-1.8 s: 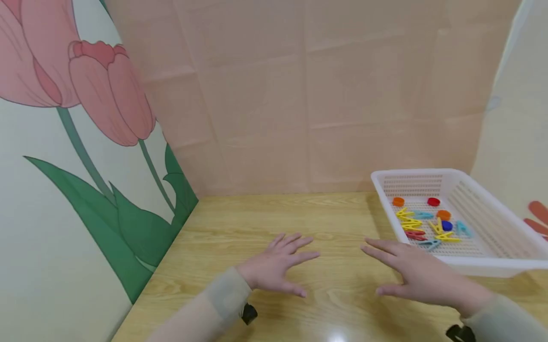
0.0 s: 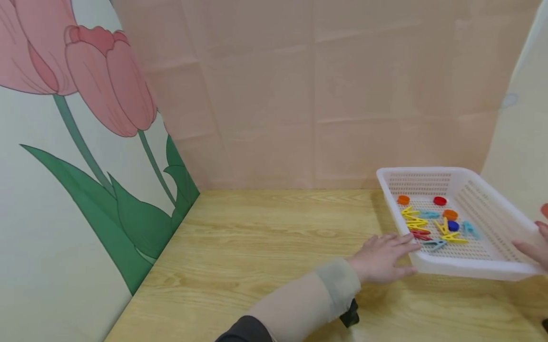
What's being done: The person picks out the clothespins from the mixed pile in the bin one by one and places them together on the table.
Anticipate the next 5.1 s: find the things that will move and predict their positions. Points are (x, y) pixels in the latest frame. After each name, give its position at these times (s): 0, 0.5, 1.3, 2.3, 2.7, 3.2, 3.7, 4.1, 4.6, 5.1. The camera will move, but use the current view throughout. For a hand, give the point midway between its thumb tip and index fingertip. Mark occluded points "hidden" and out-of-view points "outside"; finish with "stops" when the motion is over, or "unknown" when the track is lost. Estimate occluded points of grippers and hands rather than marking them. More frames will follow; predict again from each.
white plastic basket: (455, 222) (463, 223) (458, 221) (465, 220) (466, 220) (471, 221) (466, 220) (481, 219) (486, 218) (492, 217)

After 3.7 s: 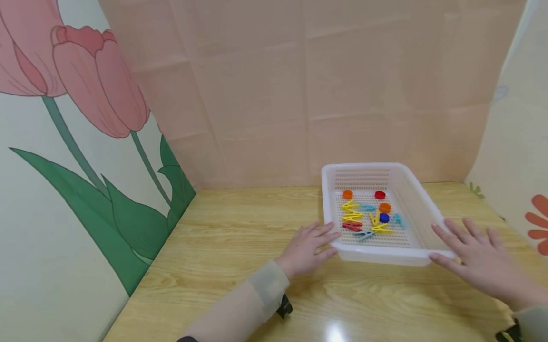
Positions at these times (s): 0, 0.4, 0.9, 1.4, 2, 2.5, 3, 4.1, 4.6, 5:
white plastic basket: (377, 214) (379, 213) (381, 212) (383, 212) (384, 211) stops

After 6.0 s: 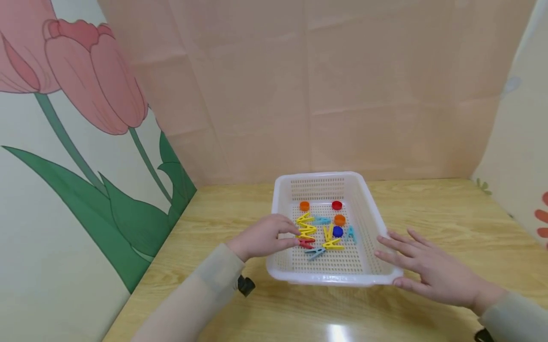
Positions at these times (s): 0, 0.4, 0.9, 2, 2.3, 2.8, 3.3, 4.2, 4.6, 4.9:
light blue clothespin: (316, 253) (316, 253) (316, 253) (316, 253) (316, 253) (316, 253) (318, 257) (326, 248) (327, 239) (322, 224)
left hand: (309, 241) (328, 222) (321, 224) (330, 234) (323, 250) (324, 258) (323, 257) (330, 250) (331, 241) (326, 229)

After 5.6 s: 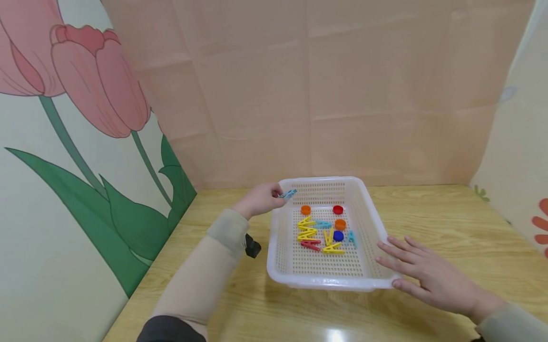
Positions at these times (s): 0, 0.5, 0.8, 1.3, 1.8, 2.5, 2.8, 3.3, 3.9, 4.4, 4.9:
light blue clothespin: (289, 195) (259, 193) (255, 206) (251, 216) (252, 220) (255, 224) (259, 224) stops
left hand: (295, 200) (268, 200) (263, 212) (261, 222) (261, 228) (263, 229) (267, 229) (269, 228) (264, 213) (268, 193) (285, 174)

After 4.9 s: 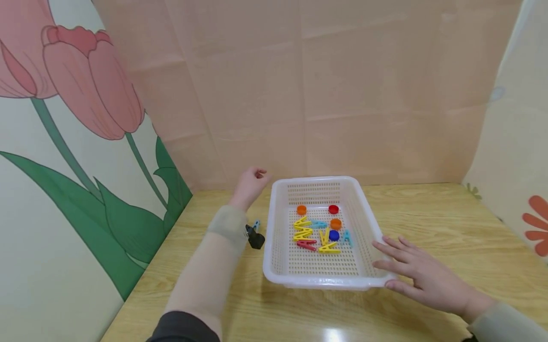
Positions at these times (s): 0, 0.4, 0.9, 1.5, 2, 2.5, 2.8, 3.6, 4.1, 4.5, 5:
light blue clothespin: (347, 237) (347, 237) (347, 237) (347, 237) (347, 237) (347, 237) (347, 237) (340, 248) (342, 244) stops
left hand: (280, 174) (306, 172) (330, 184) (346, 201) (350, 224) (352, 241) (351, 240) (350, 242) (348, 245) stops

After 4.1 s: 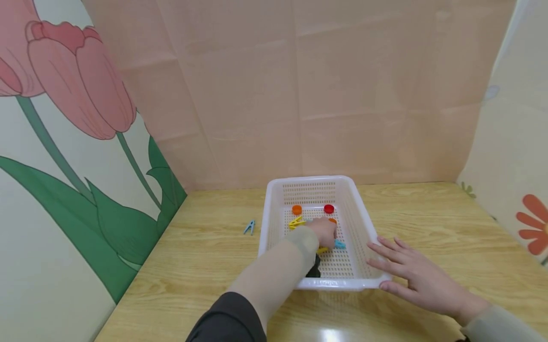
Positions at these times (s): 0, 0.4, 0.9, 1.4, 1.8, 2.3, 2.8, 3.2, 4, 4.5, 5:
light blue clothespin: (338, 244) (338, 243) (339, 241) (338, 230) (328, 221) (306, 210) (274, 203) (247, 201) (225, 213) (224, 216) (234, 221)
left hand: (344, 245) (341, 244) (342, 243) (341, 233) (334, 225) (313, 216) (281, 208) (255, 207) (233, 218) (234, 221) (244, 226)

